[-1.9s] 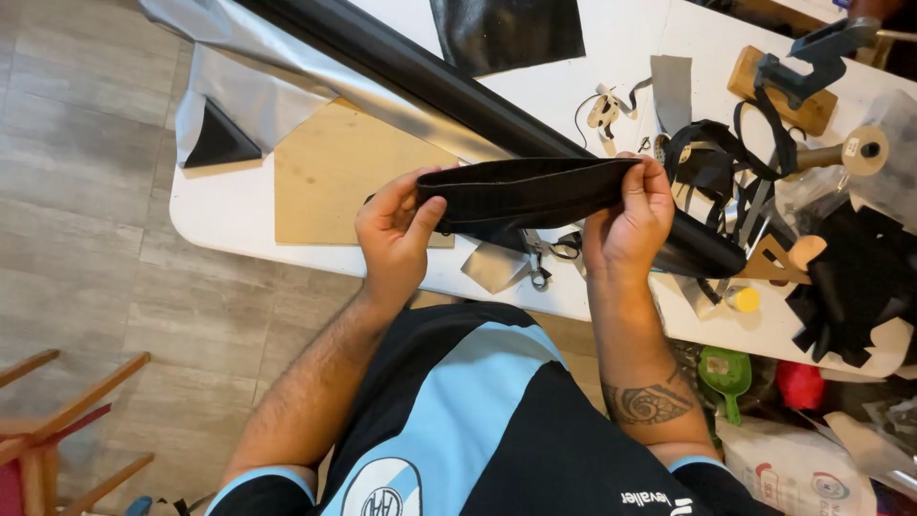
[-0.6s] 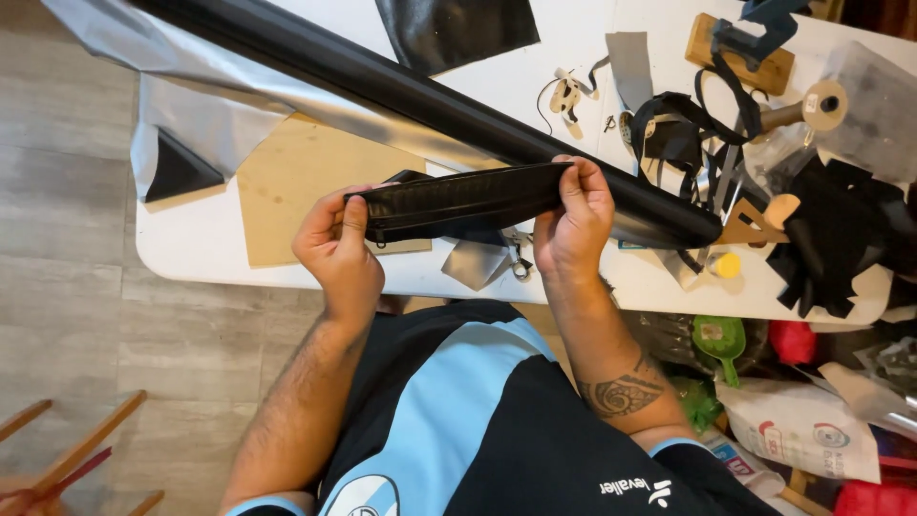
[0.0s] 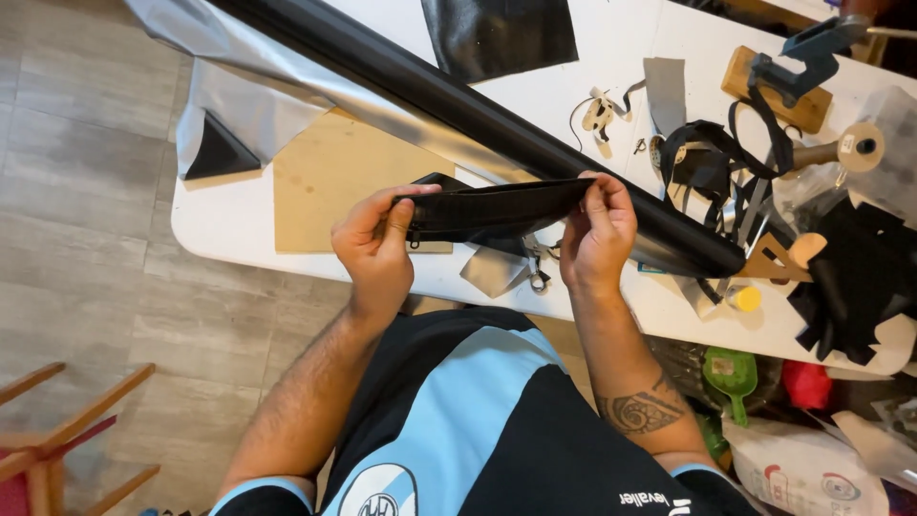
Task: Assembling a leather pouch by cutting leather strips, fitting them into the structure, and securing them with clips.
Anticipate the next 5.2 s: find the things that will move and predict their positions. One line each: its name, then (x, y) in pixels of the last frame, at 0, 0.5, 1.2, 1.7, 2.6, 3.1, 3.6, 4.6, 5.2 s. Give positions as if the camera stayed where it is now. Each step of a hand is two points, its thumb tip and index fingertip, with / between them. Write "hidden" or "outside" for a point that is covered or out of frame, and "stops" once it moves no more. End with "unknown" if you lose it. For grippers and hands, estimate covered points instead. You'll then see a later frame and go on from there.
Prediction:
long black leather zipper strip: (494, 212) (448, 234) (448, 235) (450, 236) (437, 255) (447, 284) (454, 284) (465, 277) (471, 278)
large metal scissors: (536, 258) (536, 258) (536, 258) (536, 258) (532, 246) (537, 253) (576, 229) (506, 271) (507, 271)
left hand: (409, 191)/(417, 191) (431, 210)/(444, 209) (431, 210)/(442, 208) (435, 205)/(443, 205) (412, 219)/(415, 226) (427, 236)/(435, 239) (446, 236)/(456, 229) (479, 264)/(456, 292) (482, 265)/(461, 298)
right hand: (598, 182)/(595, 180) (454, 224)/(451, 204) (451, 220)/(457, 221) (455, 221)/(458, 221) (535, 279)/(551, 243) (545, 280)/(549, 257) (544, 262)/(568, 240) (495, 295)/(503, 259) (496, 293)/(502, 263)

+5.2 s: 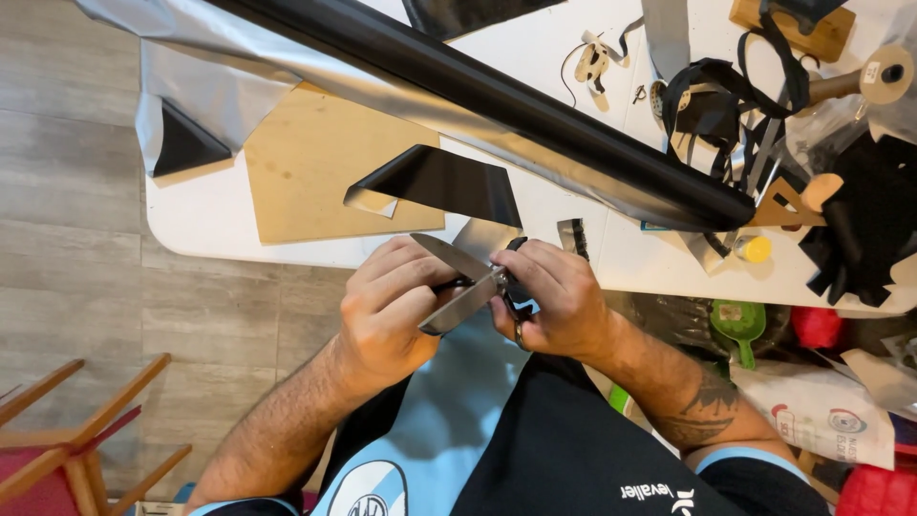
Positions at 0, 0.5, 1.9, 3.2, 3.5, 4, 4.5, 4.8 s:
long black leather zipper strip: (451, 288) (456, 291) (442, 286) (465, 290) (451, 266) (445, 265) (448, 236) (448, 241)
large metal scissors: (491, 277) (495, 282) (496, 276) (544, 227) (517, 242) (539, 207) (548, 180) (544, 185)
left hand: (461, 276)/(443, 308) (464, 280)/(442, 311) (464, 270)/(429, 308) (469, 272)/(413, 322) (482, 265)/(414, 309) (465, 285)/(422, 242) (452, 256)/(430, 194) (443, 246)/(428, 205)
right hand: (485, 291)/(489, 257) (490, 296)/(489, 265) (491, 284)/(498, 256) (506, 268)/(518, 240) (476, 292)/(485, 224) (478, 256)/(496, 215) (489, 232)/(503, 193) (488, 241)/(502, 198)

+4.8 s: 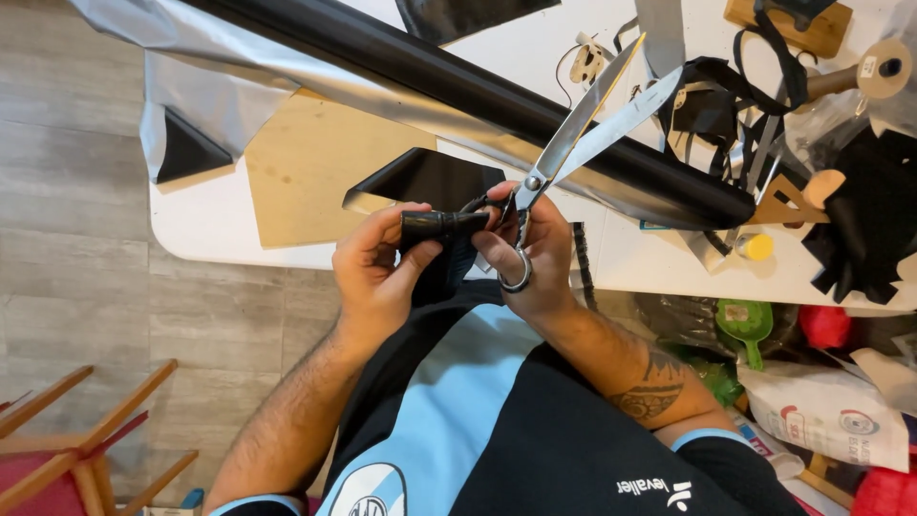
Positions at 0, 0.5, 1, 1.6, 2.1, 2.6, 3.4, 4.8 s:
long black leather zipper strip: (444, 241) (433, 243) (372, 225) (355, 202) (397, 184) (353, 140) stops
large metal scissors: (534, 182) (542, 177) (528, 206) (544, 214) (552, 234) stops
black leather panel with zipper and tan label: hidden hidden hidden hidden hidden hidden outside (460, 223)
plain black leather panel: (473, 16) (473, 16) (473, 16) (473, 16) (473, 16) outside (589, 62) (589, 62)
left hand: (435, 244)/(419, 203) (427, 239)/(414, 207) (347, 196)/(328, 153) (267, 157)/(274, 129) (379, 113)/(349, 81) (452, 28)/(448, 25) outside (392, 188)/(392, 181)
right hand: (478, 237)/(492, 196) (482, 232)/(503, 181) (526, 239)/(542, 209) (547, 243)/(557, 220) (561, 256)/(562, 255) (623, 252)/(625, 261) (628, 233)/(626, 240) (536, 226)/(539, 206)

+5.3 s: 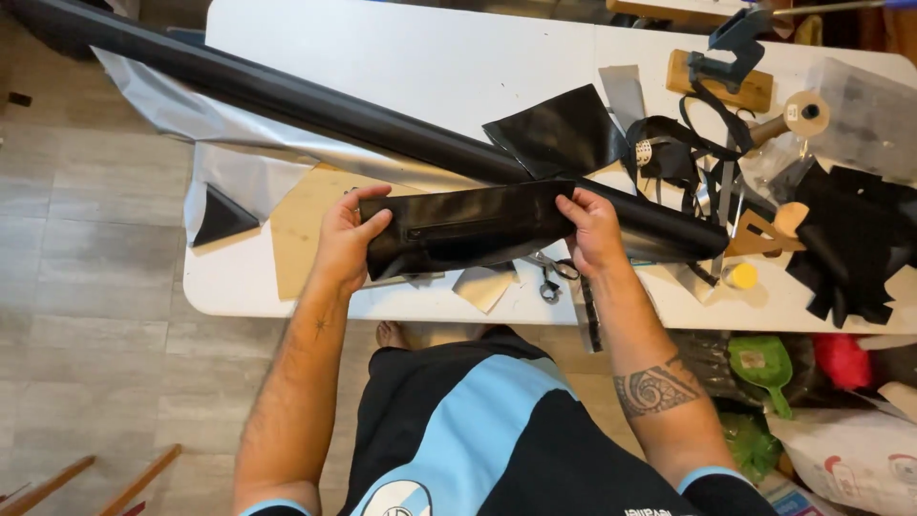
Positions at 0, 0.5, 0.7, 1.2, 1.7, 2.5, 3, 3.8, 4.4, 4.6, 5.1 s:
black leather panel with zipper and tan label: (468, 228) (467, 231) (463, 231) (468, 222) (491, 221) (493, 213) (486, 199) (463, 232) (467, 264) (464, 257) (461, 259)
left hand: (392, 216)/(389, 189) (376, 209)/(376, 196) (375, 210)/(375, 199) (381, 219)/(347, 180) (412, 222)/(402, 227) (381, 203)/(370, 205) (390, 176)/(385, 171) (413, 190)/(414, 189) (449, 206)/(440, 199) (451, 210)/(422, 184) (432, 209)/(427, 206)
right hand: (555, 198)/(556, 198) (550, 183)/(552, 186) (550, 185)/(553, 187) (554, 181)/(554, 183) (573, 166)/(574, 169) (591, 151)/(591, 159) (598, 147)/(597, 151) (551, 183)/(521, 175) (538, 217)/(472, 196) (497, 266)/(494, 200) (492, 226)/(509, 206)

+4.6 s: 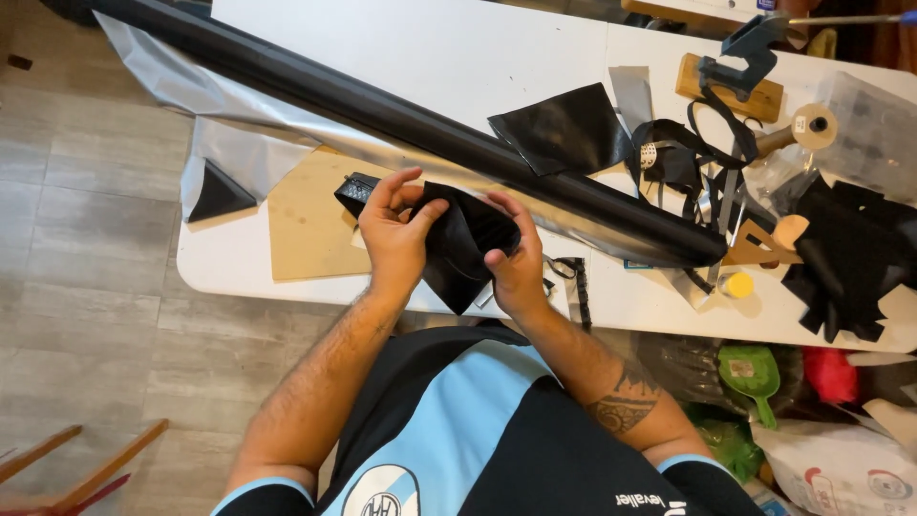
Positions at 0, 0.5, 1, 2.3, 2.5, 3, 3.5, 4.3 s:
black leather panel with zipper and tan label: (463, 247) (460, 248) (460, 261) (445, 251) (448, 251) (438, 250) (421, 263) (458, 288)
left hand: (452, 198)/(425, 171) (433, 196)/(429, 193) (427, 201)/(428, 200) (398, 199)/(401, 199) (400, 199)/(404, 199) (385, 198)/(391, 200) (365, 201)/(371, 184) (470, 259)/(456, 252)
right hand: (495, 257)/(497, 191) (493, 217)/(512, 198) (489, 223)/(508, 221) (512, 234)/(509, 227) (514, 236)/(512, 231) (499, 227)/(497, 224) (478, 234)/(476, 231) (469, 265)/(469, 250)

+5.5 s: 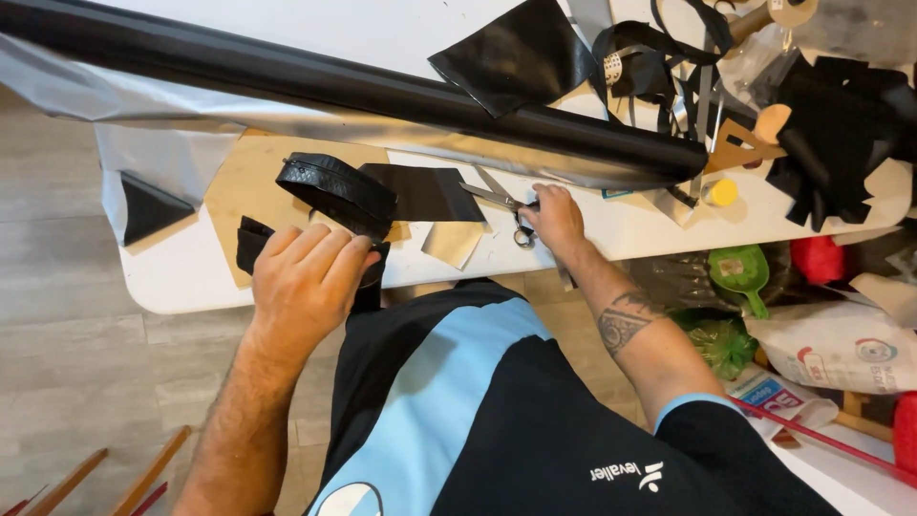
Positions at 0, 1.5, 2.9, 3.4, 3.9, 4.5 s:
large metal scissors: (512, 204) (459, 277) (469, 273) (459, 285) (457, 286) (475, 267)
black leather panel with zipper and tan label: (258, 244) (261, 265) (270, 264) (264, 267) (260, 269) (251, 264)
left hand: (376, 247)/(365, 246) (401, 286)/(387, 285) (402, 294)/(392, 288) (406, 314)/(401, 291) (395, 299)/(385, 295) (391, 282)/(382, 282)
right hand: (524, 209)/(535, 186) (453, 316)/(457, 254) (463, 304)/(463, 268) (467, 303)/(463, 268) (466, 303)/(464, 275) (472, 286)/(480, 274)

